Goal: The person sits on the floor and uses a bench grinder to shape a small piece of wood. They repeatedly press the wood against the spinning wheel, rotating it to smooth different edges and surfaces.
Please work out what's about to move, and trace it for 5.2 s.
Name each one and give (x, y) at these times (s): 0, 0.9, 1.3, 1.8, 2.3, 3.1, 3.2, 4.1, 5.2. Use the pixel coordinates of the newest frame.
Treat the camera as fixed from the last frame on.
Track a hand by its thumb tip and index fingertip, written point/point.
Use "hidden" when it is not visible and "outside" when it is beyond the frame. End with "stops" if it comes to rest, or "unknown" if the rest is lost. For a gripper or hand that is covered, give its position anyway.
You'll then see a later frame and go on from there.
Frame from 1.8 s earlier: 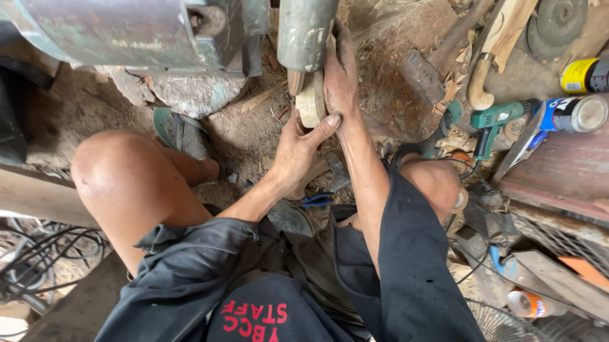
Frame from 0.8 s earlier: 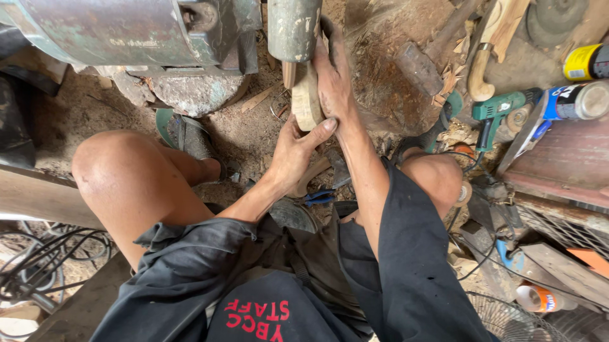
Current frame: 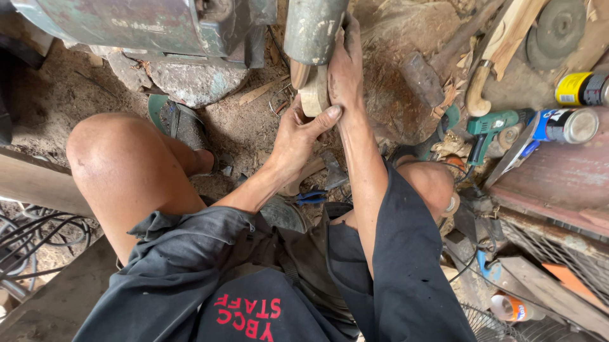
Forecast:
curved wooden handle blank: (314, 89) (315, 84) (311, 87) (325, 106) (318, 124) (318, 107) (320, 106) (316, 109) (319, 95)
left hand: (336, 114)/(325, 92) (339, 99)/(334, 102) (338, 108)/(334, 115) (332, 158)/(314, 132) (339, 169)/(325, 141) (341, 139)/(331, 125) (341, 137)/(333, 122) (341, 156)/(329, 133) (340, 122)/(332, 112)
right hand: (335, 32)/(335, 12) (339, 20)/(334, 2) (330, 33)/(333, 7) (344, 80)/(338, 53) (327, 118)/(332, 74) (328, 79)/(336, 35) (329, 77)/(336, 33) (320, 105)/(327, 54) (328, 55)/(337, 13)

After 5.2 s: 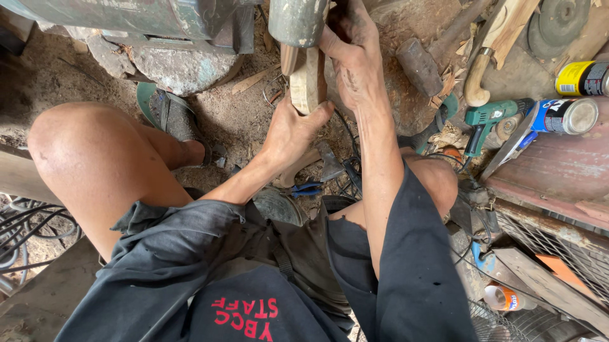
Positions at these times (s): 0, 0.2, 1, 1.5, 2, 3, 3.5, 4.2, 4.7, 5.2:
curved wooden handle blank: (306, 79) (312, 79) (304, 67) (300, 69) (304, 67) (307, 50) (304, 60) (307, 61) (305, 58) (313, 70)
left hand: (329, 109)/(322, 98) (329, 114)/(321, 93) (326, 102)/(325, 90) (322, 102)/(322, 91) (325, 106)/(324, 100) (327, 78)/(322, 71) (325, 90)/(319, 77) (329, 81)/(320, 64) (324, 80)/(321, 74) (328, 109)/(316, 87)
right hand: (315, 35)/outside (325, 33)/outside (311, 61)/(307, 33) (308, 62)/(305, 36) (311, 73)/(305, 43) (316, 43)/(308, 27) (310, 54)/(305, 28) (319, 45)/(310, 31) (316, 40)/(308, 39) (330, 37)/(332, 11)

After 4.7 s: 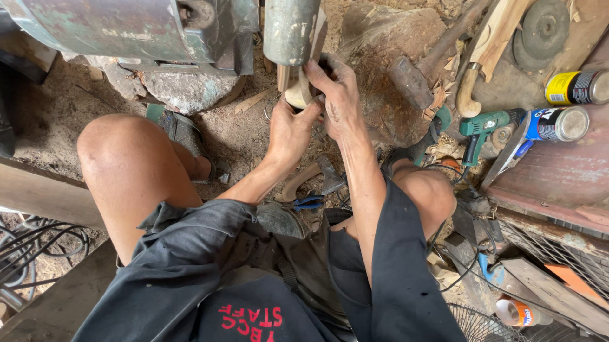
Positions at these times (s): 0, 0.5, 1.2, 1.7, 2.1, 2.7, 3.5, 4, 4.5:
curved wooden handle blank: (301, 84) (308, 93) (300, 92) (300, 91) (311, 95) (330, 107) (308, 99) stops
left hand: (318, 102)/(316, 97) (323, 128)/(311, 109) (319, 115)/(310, 100) (319, 110)/(313, 100) (319, 135)/(307, 114) (310, 145)/(287, 98) (294, 97)/(303, 92) (327, 109)/(302, 91) (331, 114)/(309, 94)
right hand: (309, 68)/(303, 66) (322, 64)/(325, 42) (312, 48)/(320, 27) (314, 43)/(322, 20) (326, 67)/(325, 44) (346, 87)/(330, 84) (326, 99)/(317, 82) (325, 94)/(317, 78) (323, 89)/(314, 75)

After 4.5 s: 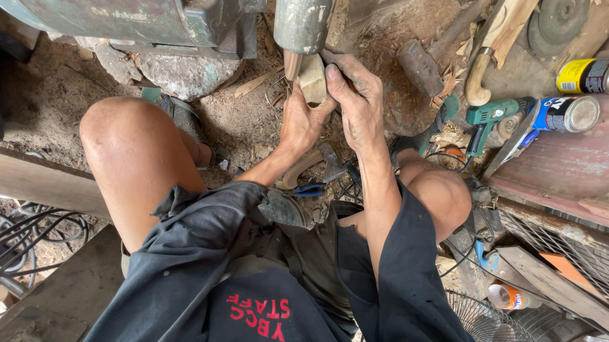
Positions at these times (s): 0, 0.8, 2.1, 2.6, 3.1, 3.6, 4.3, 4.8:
curved wooden handle blank: (312, 79) (313, 86) (309, 105) (322, 91) (313, 90) stops
left hand: (335, 98)/(311, 76) (336, 121)/(334, 123) (329, 136)/(324, 148) (328, 134)/(300, 114) (328, 130)/(311, 105) (324, 124)/(307, 101) (324, 116)/(318, 111) (326, 121)/(317, 96)
right hand: (329, 71)/(319, 55) (323, 65)/(317, 67) (322, 54)/(326, 74) (365, 72)/(341, 63) (329, 83)/(326, 49) (318, 71)/(318, 37) (321, 59)/(319, 31) (318, 68)/(320, 32)

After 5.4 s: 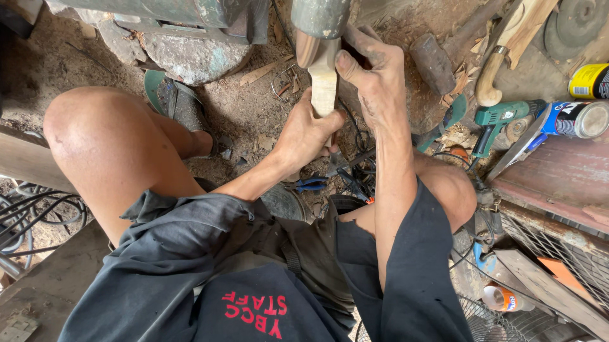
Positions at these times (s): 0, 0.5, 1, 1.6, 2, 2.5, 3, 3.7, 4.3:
curved wooden handle blank: (324, 79) (325, 80) (324, 79) (324, 82) (333, 79) (343, 87) (331, 74) (330, 71) (326, 72)
left hand: (340, 116)/(329, 97) (341, 111)/(335, 110) (343, 116)/(329, 91) (342, 116)/(328, 99) (337, 122)/(311, 107) (331, 135)/(319, 100) (305, 106)/(307, 72) (325, 102)/(320, 64) (327, 108)/(324, 67)
right hand: (335, 59)/(335, 23) (339, 50)/(336, 21) (332, 74)/(336, 29) (336, 61)/(331, 29) (361, 73)/(351, 41) (362, 83)/(365, 52) (354, 89)/(354, 48) (351, 78)/(344, 44) (343, 77)/(339, 42)

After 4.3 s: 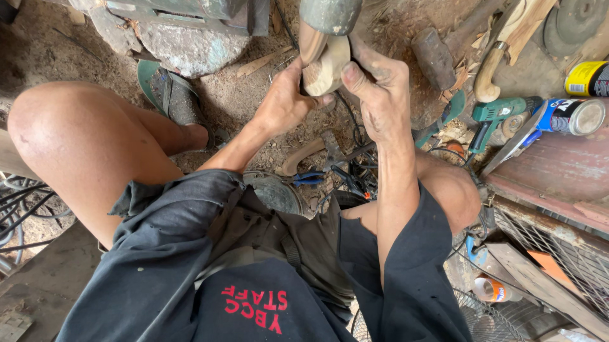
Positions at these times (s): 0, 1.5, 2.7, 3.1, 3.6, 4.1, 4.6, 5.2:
curved wooden handle blank: (326, 66) (329, 70) (330, 84) (327, 83) (335, 71) (358, 84) (359, 99) (343, 89)
left hand: (326, 103)/(324, 61) (342, 115)/(336, 71) (341, 115)/(344, 110) (339, 116)/(342, 111) (341, 117)/(327, 109) (336, 128)/(316, 99) (324, 152)/(325, 112) (346, 139)/(321, 96)
right hand: (345, 72)/(341, 36) (351, 61)/(335, 54) (343, 32)/(330, 37) (343, 31)/(328, 38) (367, 29)/(340, 30) (412, 60)/(377, 55) (419, 62)/(382, 51) (372, 62)/(359, 34)

